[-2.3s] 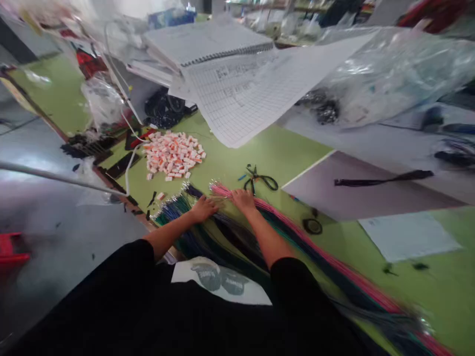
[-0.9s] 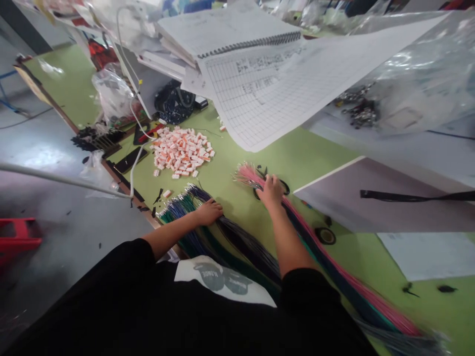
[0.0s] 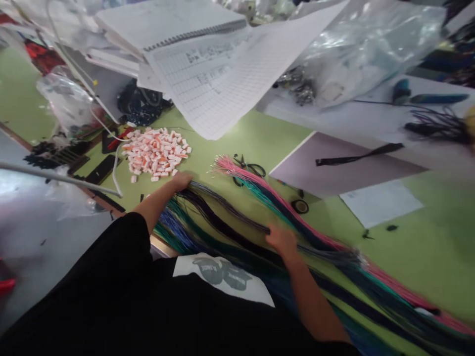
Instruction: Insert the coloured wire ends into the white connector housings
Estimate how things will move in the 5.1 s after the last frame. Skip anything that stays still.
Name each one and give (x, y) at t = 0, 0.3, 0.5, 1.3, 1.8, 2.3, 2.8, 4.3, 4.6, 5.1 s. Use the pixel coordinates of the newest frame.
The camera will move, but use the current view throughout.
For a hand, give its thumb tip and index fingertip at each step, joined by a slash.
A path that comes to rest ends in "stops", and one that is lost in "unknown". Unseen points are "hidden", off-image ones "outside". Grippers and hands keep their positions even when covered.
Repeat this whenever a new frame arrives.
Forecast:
dark navy wire bundle: (297, 220) (297, 220) (297, 220) (297, 220) (297, 220) (297, 220) (297, 220) (366, 275) (361, 277) (356, 246)
grey wire bundle: (232, 210) (253, 225) (248, 233) (253, 233) (247, 229) (270, 246) stops
left hand: (189, 181)/(192, 182) (186, 181)/(187, 182) (184, 182)/(185, 183) (184, 185)/(184, 188) unknown
right hand: (272, 235)/(268, 231) (342, 265)/(336, 260) (328, 282)/(320, 274) (336, 289)/(335, 273) (339, 293)/(332, 276) (439, 336)/(445, 334) outside/(463, 347) (446, 342)/(429, 330) (390, 305)/(372, 282) (378, 265)/(366, 250)

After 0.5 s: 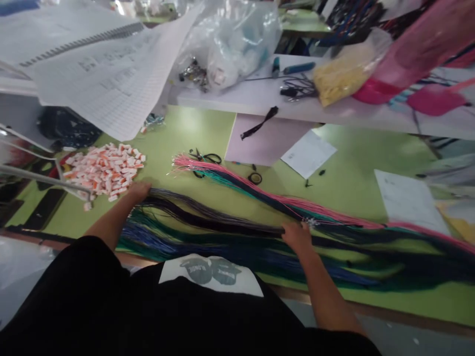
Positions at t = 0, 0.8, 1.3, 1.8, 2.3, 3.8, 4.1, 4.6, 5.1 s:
dark navy wire bundle: (271, 201) (271, 201) (271, 201) (271, 201) (271, 201) (308, 212) (310, 216) (302, 194) (259, 200)
grey wire bundle: (215, 215) (218, 213) (214, 212) (231, 219) stops
right hand: (288, 230)/(282, 226) (295, 233)/(293, 221) (298, 235)/(291, 224) (362, 236)/(365, 233) (387, 241)/(378, 238) (367, 239)/(357, 235) (332, 229)/(319, 218) (317, 202)/(308, 195) (242, 191)/(240, 189)

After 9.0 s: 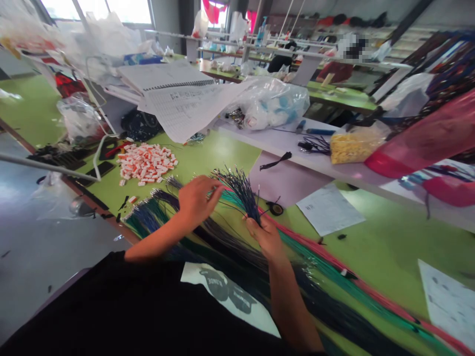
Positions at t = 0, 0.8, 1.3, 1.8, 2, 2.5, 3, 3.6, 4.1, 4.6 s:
left hand: (220, 184)/(218, 182) (223, 186)/(221, 190) (217, 178)/(214, 179) (244, 196)/(240, 199) (231, 185)/(228, 190) (217, 180)/(218, 183) (237, 190)/(234, 185) (229, 190)/(225, 194) (211, 183)/(207, 187) (215, 186)/(214, 179)

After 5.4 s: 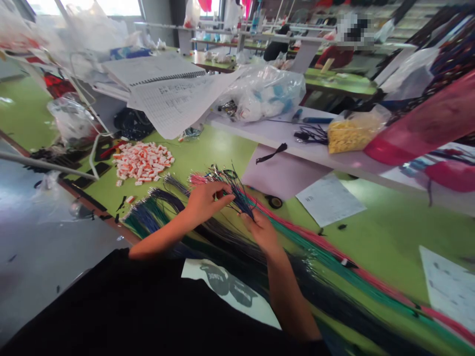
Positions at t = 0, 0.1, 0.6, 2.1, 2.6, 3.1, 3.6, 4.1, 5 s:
left hand: (228, 194)/(230, 193) (228, 191)/(227, 194) (213, 183)/(217, 178) (225, 189)/(224, 182) (211, 176)/(206, 182) (226, 192)/(221, 196) (214, 177)/(214, 175) (220, 189)/(221, 192) (227, 193)/(224, 195)

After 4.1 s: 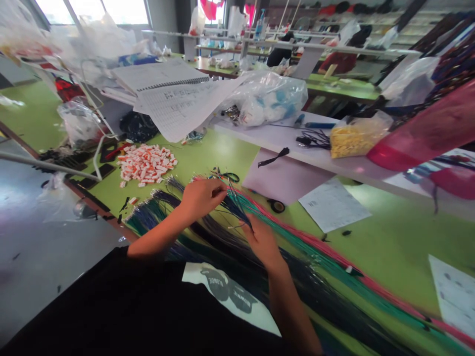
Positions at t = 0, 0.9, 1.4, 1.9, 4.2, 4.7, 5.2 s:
dark navy wire bundle: (249, 222) (244, 221) (243, 218) (244, 216) (238, 237) (227, 220) (222, 218)
left hand: (222, 191)/(223, 194) (229, 196)/(226, 198) (204, 179)/(203, 185) (198, 182)/(197, 187) (196, 188)/(200, 189) (185, 176)/(187, 179) unknown
right hand: (240, 221)/(236, 220) (238, 220)/(235, 217) (239, 218)/(236, 215) (233, 209)/(234, 206) unknown

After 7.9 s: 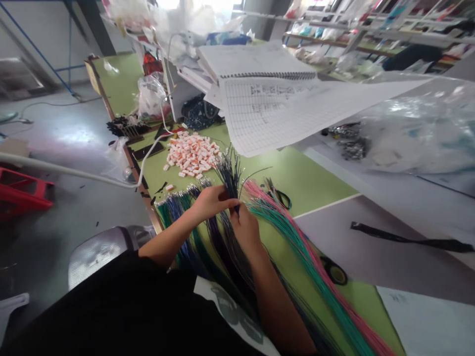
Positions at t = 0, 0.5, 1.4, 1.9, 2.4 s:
dark navy wire bundle: (239, 218) (233, 212) (228, 212) stops
left hand: (240, 200)/(226, 200) (212, 167)/(209, 182) (206, 184)/(210, 185) (207, 186)/(205, 188) (197, 167)/(195, 172)

